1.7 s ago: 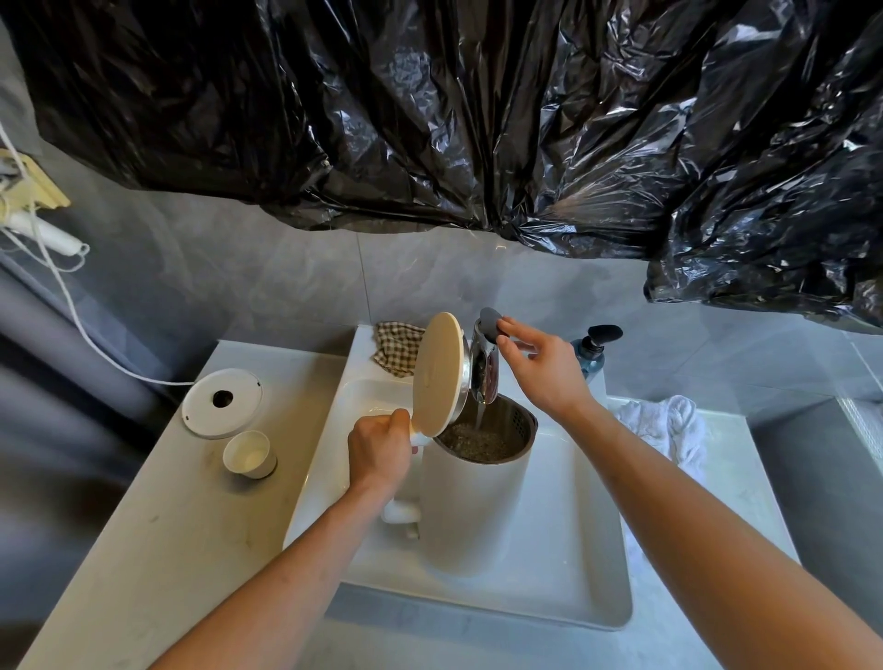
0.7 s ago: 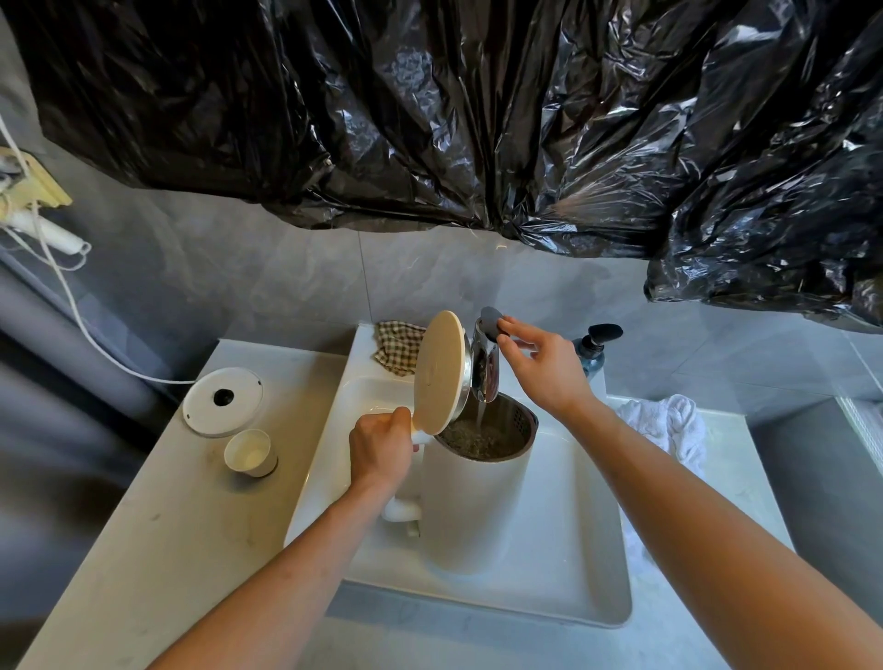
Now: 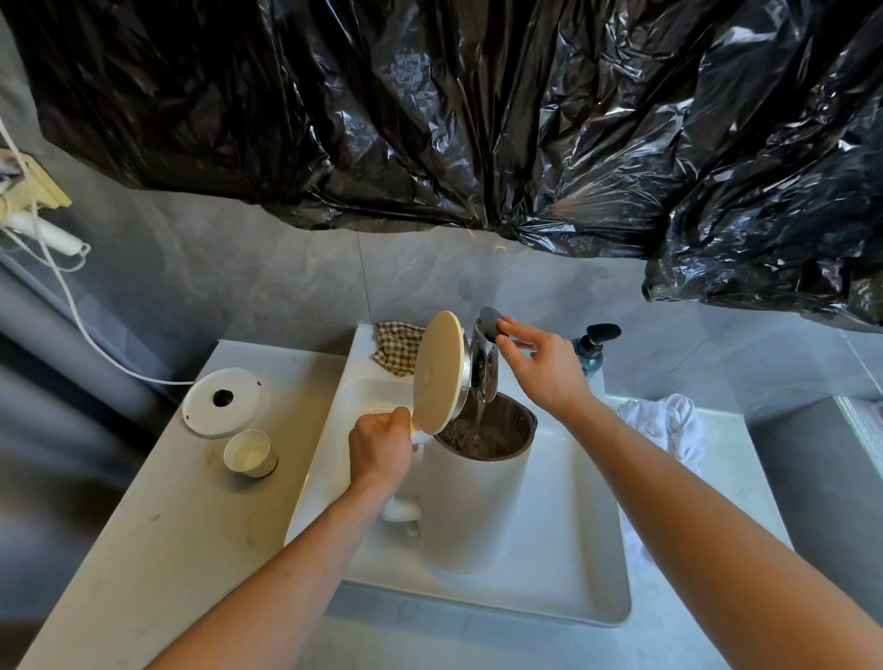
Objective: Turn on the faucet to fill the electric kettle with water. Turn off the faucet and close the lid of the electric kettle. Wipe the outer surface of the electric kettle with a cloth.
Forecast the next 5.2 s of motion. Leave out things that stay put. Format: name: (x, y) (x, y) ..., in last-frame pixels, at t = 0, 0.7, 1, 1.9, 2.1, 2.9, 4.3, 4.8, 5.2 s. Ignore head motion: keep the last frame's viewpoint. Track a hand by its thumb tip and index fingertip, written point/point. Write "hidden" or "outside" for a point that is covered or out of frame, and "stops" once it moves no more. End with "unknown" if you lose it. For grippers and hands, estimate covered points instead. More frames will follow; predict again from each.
white electric kettle with hinged lid: (470, 475) (469, 476) (470, 477) (444, 485) (416, 494) (399, 494) (350, 495) (284, 443) (224, 457)
left hand: (397, 413)/(416, 437) (397, 411)/(416, 434) (398, 411)/(416, 437) (403, 402)/(410, 430) (374, 409)/(383, 435) (369, 449)/(325, 498) (289, 443)/(294, 480) (205, 416)/(220, 440) (148, 429)/(135, 474)
right hand: (498, 334)/(497, 318) (498, 335)/(498, 319) (496, 363)/(497, 343) (523, 445)/(500, 445) (495, 451)/(473, 452) (474, 465)/(475, 446) (468, 383)/(452, 370) (392, 374)/(402, 344) (394, 356)/(399, 378)

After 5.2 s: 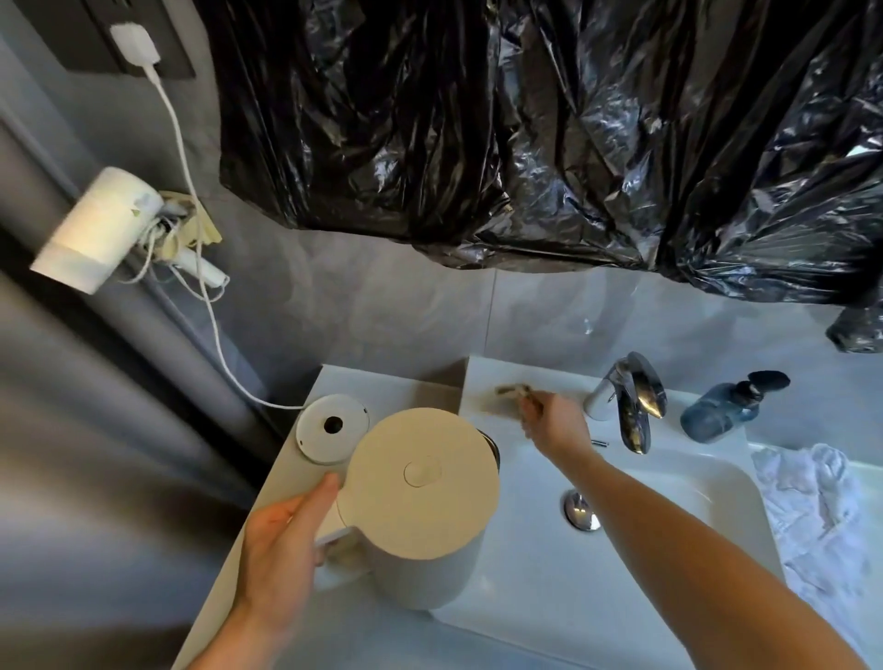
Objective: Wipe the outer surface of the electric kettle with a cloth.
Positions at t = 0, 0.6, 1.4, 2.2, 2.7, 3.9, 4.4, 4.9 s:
white electric kettle with hinged lid: (421, 515) (403, 480) (398, 464) (365, 462) (320, 530) (174, 569) (217, 538) (253, 509)
checkered cloth: (516, 394) (469, 492) (430, 488) (452, 458) (343, 606) (238, 588) (255, 460) (331, 539)
left hand: (339, 479)/(351, 534) (329, 423)/(337, 458) (317, 394)/(328, 438) (280, 383)/(279, 430) (237, 449)/(232, 491) (106, 364)/(37, 433) (135, 354)/(67, 380) (170, 358)/(128, 387)
right hand: (523, 395)/(525, 417) (484, 489)/(466, 466) (432, 480)/(497, 432) (474, 449)/(472, 404) (331, 621)/(396, 557) (229, 543)/(224, 446) (234, 467)/(172, 456) (320, 532)/(348, 438)

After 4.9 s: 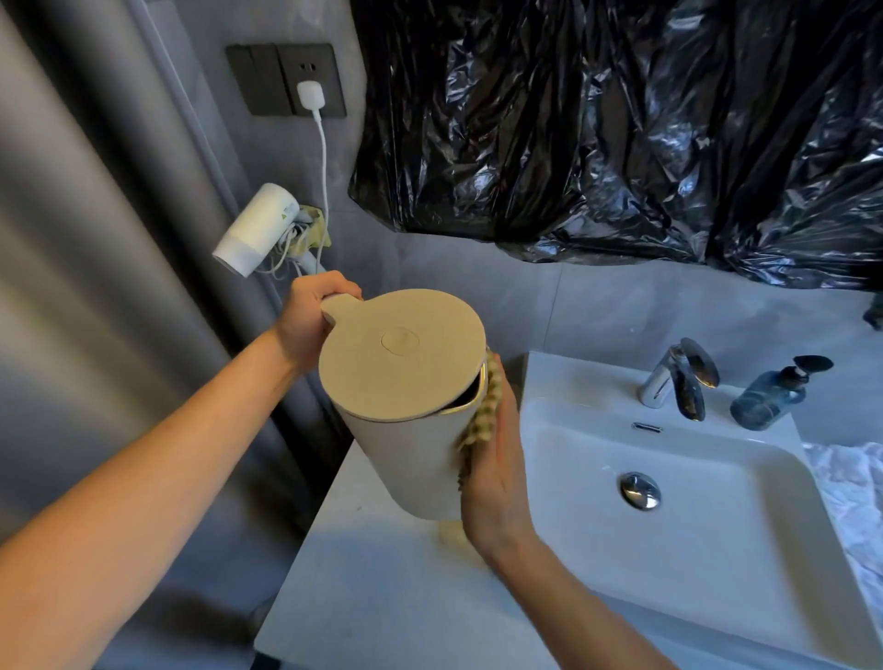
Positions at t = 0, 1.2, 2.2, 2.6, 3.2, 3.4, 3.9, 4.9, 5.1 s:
white electric kettle with hinged lid: (410, 407) (440, 435) (423, 538) (424, 549) (422, 548) (420, 545) (407, 542) (435, 560) (426, 558)
checkered cloth: (483, 413) (470, 489) (441, 597) (441, 607) (425, 608) (469, 576) (441, 599) (461, 606) (465, 608)
left hand: (367, 291)/(333, 313) (358, 393)/(358, 407) (352, 529)/(354, 538) (354, 547)/(356, 565) (363, 544)/(366, 563) (362, 541)/(366, 555) (380, 500)/(370, 503) (450, 595)/(458, 458) (468, 520)/(379, 474)
right hand: (484, 398)/(487, 352) (484, 472)/(494, 438) (459, 590)/(447, 576) (475, 566)/(448, 559) (464, 563)/(442, 552) (472, 522)/(457, 533) (460, 568)/(455, 545) (458, 507)/(441, 519) (471, 561)/(461, 550)

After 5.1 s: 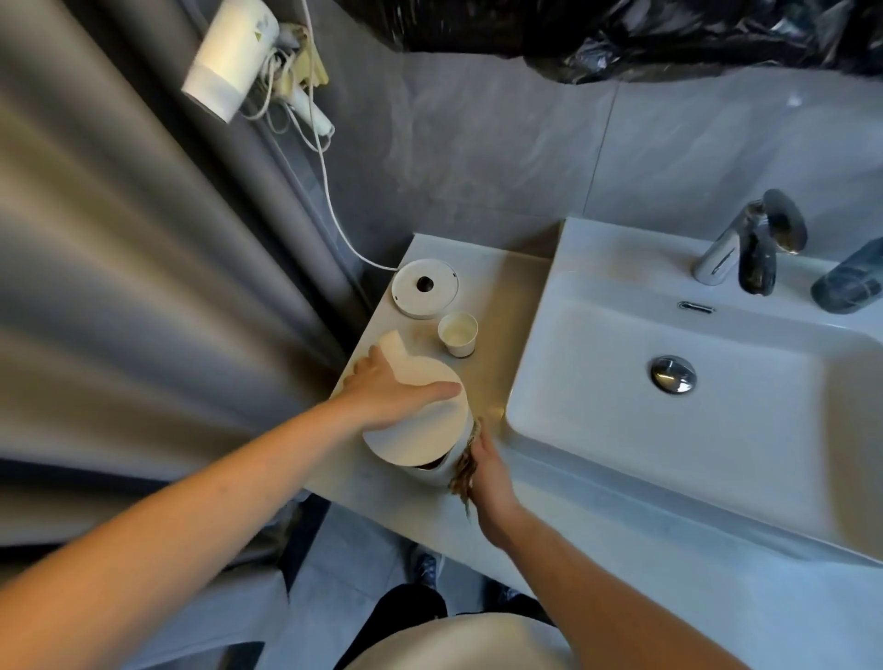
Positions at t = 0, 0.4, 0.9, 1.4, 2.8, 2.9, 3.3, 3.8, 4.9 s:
white electric kettle with hinged lid: (419, 421) (399, 411) (378, 406) (372, 406) (346, 420) (341, 420) (347, 418) (366, 400) (368, 388)
checkered cloth: (465, 467) (458, 421) (424, 453) (438, 401) (440, 420) (434, 437) (403, 471) (422, 449) (377, 421)
left hand: (460, 389)/(379, 341) (453, 413)/(406, 349) (399, 444)/(418, 354) (392, 448)/(426, 347) (384, 375)/(341, 302) (358, 369)/(360, 303) (359, 371)/(360, 350) (352, 343)/(333, 340) (356, 385)/(332, 389)
right hand: (473, 428)/(467, 418) (450, 378)/(429, 381) (435, 407)/(427, 396) (429, 400)/(428, 384) (419, 426)/(411, 392) (414, 443)/(407, 406) (387, 462)/(394, 430) (404, 437)/(404, 421) (351, 436)/(367, 427)

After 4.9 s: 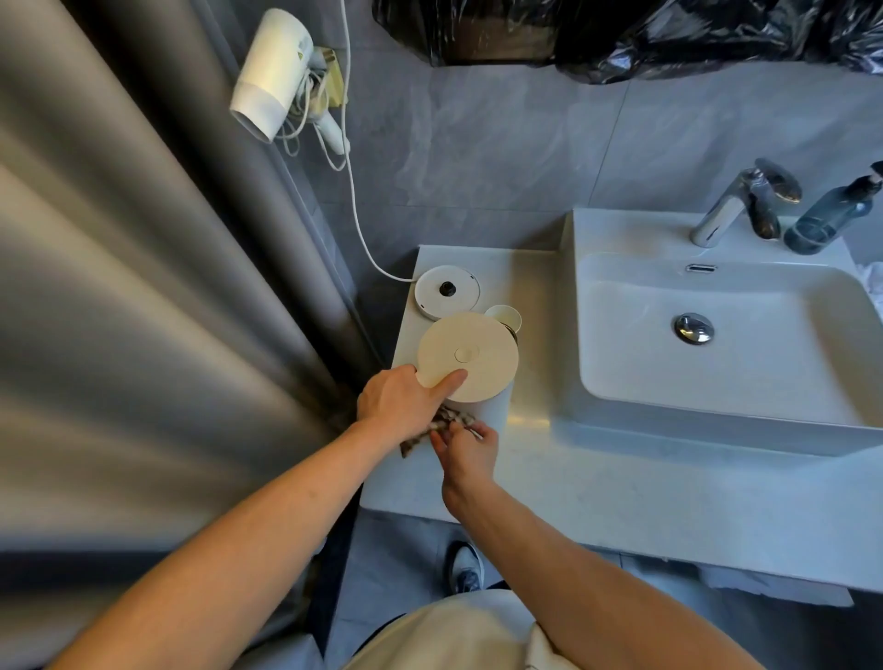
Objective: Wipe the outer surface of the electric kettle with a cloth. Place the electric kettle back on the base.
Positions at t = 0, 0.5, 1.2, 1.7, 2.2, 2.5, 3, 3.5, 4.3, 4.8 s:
white electric kettle with hinged lid: (466, 378) (471, 377) (472, 372) (474, 376) (480, 390) (463, 396) (421, 279) (431, 227) (456, 232) (440, 234)
checkered cloth: (441, 424) (510, 404) (482, 428) (549, 447) (534, 425) (547, 434) stops
left hand: (465, 373)/(418, 390) (465, 371)/(432, 405) (461, 370)/(437, 403) (448, 366)/(439, 412) (451, 390)/(467, 430) (419, 388)/(440, 419) (379, 264)/(399, 308) (398, 204)/(413, 242) (430, 213)/(433, 249) (411, 215)/(417, 252)
right hand: (449, 433)/(459, 421) (531, 365)/(526, 364) (503, 417)/(488, 403) (556, 421)/(553, 412) (551, 435)/(542, 416) (559, 403)/(547, 375) (558, 367)/(557, 331) (553, 337)/(558, 303) (550, 339)/(559, 310) (549, 339)/(559, 310)

